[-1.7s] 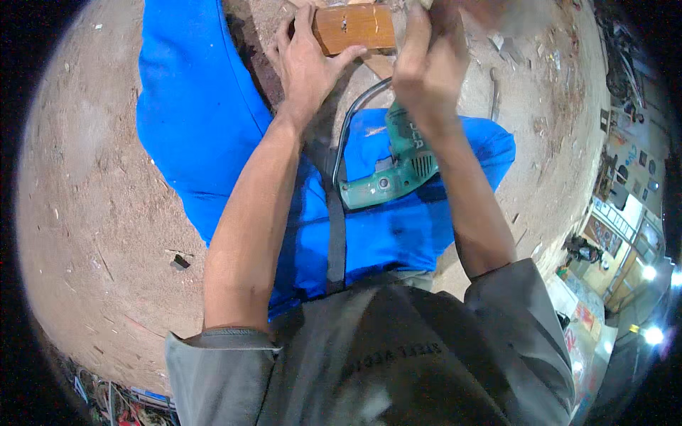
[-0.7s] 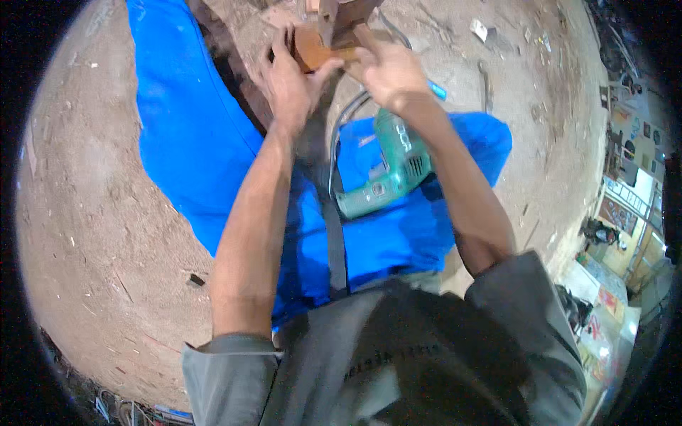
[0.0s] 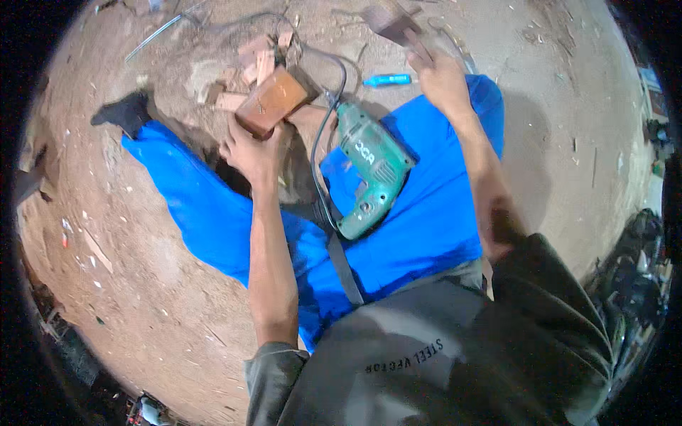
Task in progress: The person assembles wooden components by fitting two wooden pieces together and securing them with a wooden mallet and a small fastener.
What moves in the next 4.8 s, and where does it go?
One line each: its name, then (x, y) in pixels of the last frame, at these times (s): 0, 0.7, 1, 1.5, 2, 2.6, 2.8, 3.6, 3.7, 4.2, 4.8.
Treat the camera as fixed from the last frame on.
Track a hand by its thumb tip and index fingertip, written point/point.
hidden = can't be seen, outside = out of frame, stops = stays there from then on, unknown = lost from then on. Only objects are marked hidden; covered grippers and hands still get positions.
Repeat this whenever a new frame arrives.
wooden cross assembly with varnished board: (271, 101) (228, 110) (221, 104) (258, 108) (235, 103) (248, 134) (256, 108) (257, 112) (261, 109) (348, 89) (449, 56)
wooden mallet: (392, 23) (405, 53) stops
left hand: (277, 125)/(230, 114) (242, 130)/(191, 119) (227, 130)/(155, 126) (271, 127)/(179, 134) (248, 132)/(233, 128) (263, 166)/(210, 162) (268, 144)/(213, 143) (276, 147)/(216, 144) (276, 142)/(221, 141) (384, 192)/(334, 122) (199, 240)/(186, 236)
right hand: (409, 51)/(413, 48) (356, 80)/(368, 54) (312, 136)/(316, 94) (313, 127)/(320, 92) (325, 115)/(324, 83) (321, 137)/(314, 129) (329, 127)/(321, 122) (332, 129)/(341, 73) (333, 130)/(356, 56) (340, 141)/(360, 60) (467, 60)/(403, 43)

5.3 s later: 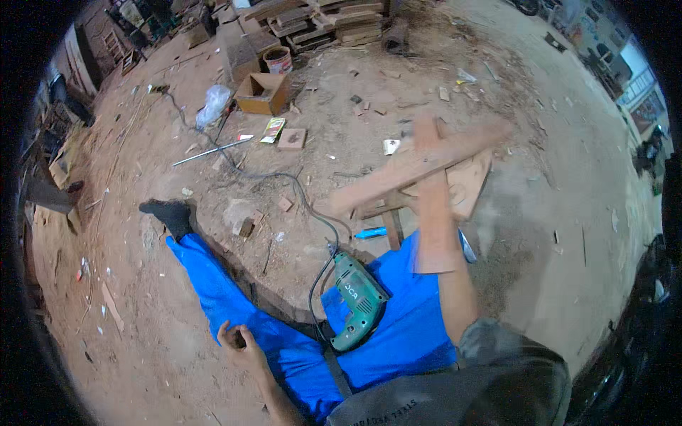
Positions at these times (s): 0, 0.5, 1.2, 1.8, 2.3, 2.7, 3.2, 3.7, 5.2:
wooden cross assembly with varnished board: (437, 170) (413, 198) (385, 171) (325, 207) (262, 278) (272, 271) (273, 283) (285, 298) (296, 310)
left hand: (241, 328)/(228, 322) (243, 327)/(230, 321) (245, 326)/(231, 320) (252, 323)/(237, 316) (294, 307)/(294, 306) (289, 306)/(288, 307) (287, 319)/(286, 317) (295, 345)/(294, 342) (308, 343)/(306, 347)
right hand: (451, 177)/(427, 164) (387, 228)/(374, 191) (379, 194)/(404, 140) (342, 237)/(337, 172) (297, 296)/(256, 264) (309, 285)/(312, 270) (308, 309)/(319, 313) (309, 333)/(328, 334) (319, 345)/(325, 341)

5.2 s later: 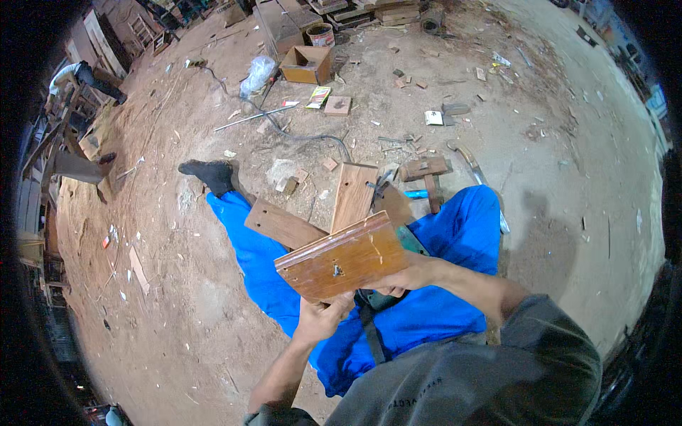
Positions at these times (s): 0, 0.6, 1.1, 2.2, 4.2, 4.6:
wooden cross assembly with varnished board: (341, 253) (341, 249) (348, 284) (354, 298) (436, 147) (464, 140)
left hand: (351, 288)/(347, 294) (349, 286)/(348, 291) (351, 328)/(350, 324) (347, 347)/(348, 321) (216, 288)/(230, 251) (260, 284)/(255, 281)
right hand: (361, 290)/(367, 288) (359, 285)/(371, 288) (402, 310)/(403, 306) (438, 310)/(391, 298) (431, 166)/(425, 130) (446, 154)/(455, 127)

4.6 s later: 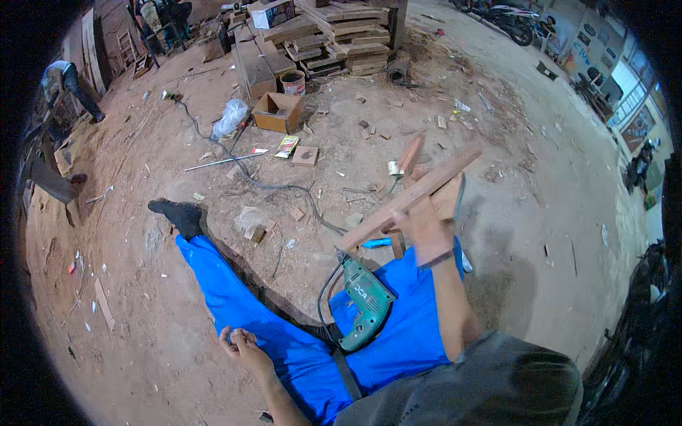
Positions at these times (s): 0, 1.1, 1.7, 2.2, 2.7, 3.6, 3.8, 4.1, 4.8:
wooden cross assembly with varnished board: (421, 194) (443, 204) (435, 224) (438, 227) (435, 229) (422, 228) (418, 226) stops
green corded electric drill: (367, 299) (367, 299) (363, 292) (361, 287) (327, 231) (215, 176) (223, 177) stops
left hand: (229, 331)/(225, 328) (233, 326)/(226, 323) (390, 330)/(351, 311) (369, 335)/(342, 321) (324, 287)/(312, 280) (220, 199)/(206, 199) (228, 202)/(214, 200) stops
right hand: (404, 208)/(412, 183) (446, 203)/(458, 181) (460, 217)/(441, 204) (453, 221)/(429, 207) (445, 226)/(431, 215) (407, 230)/(439, 215) (406, 229)/(438, 212) (403, 227)/(435, 208) (403, 226)/(432, 206)

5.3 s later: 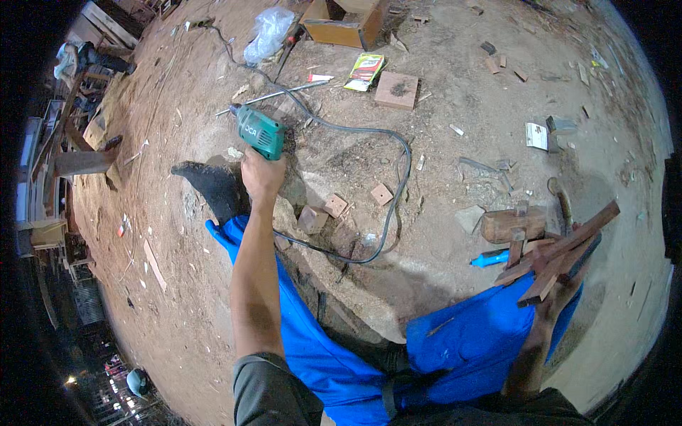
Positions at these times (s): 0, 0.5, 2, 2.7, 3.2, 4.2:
wooden cross assembly with varnished board: (556, 256) (556, 256) (549, 253) (544, 239) (433, 329) (418, 318)
green corded electric drill: (260, 133) (261, 131) (260, 131) (261, 152) stops
left hand: (278, 155)/(256, 154) (278, 155)/(258, 152) (281, 157)/(255, 150) (275, 225)/(268, 214) (367, 325)/(363, 305) (321, 306)/(335, 293)
right hand: (535, 254)/(581, 227) (538, 254)/(585, 231) (524, 253)/(570, 234) (524, 251)/(572, 223) (427, 334)/(454, 301) (420, 336)/(414, 318)

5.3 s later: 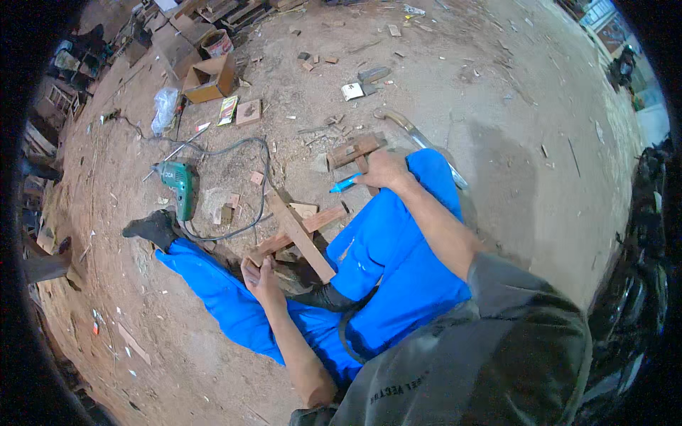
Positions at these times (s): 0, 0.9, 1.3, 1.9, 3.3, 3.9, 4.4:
wooden mallet: (356, 152) (329, 139) (342, 135) (335, 145) (358, 90) (328, 95) (343, 108)
right hand: (359, 184)/(376, 172) (342, 166)/(349, 168) (341, 164)/(344, 166) (341, 167)/(350, 172) (341, 145)/(336, 167) (333, 128)/(332, 158) (342, 133)/(353, 157)

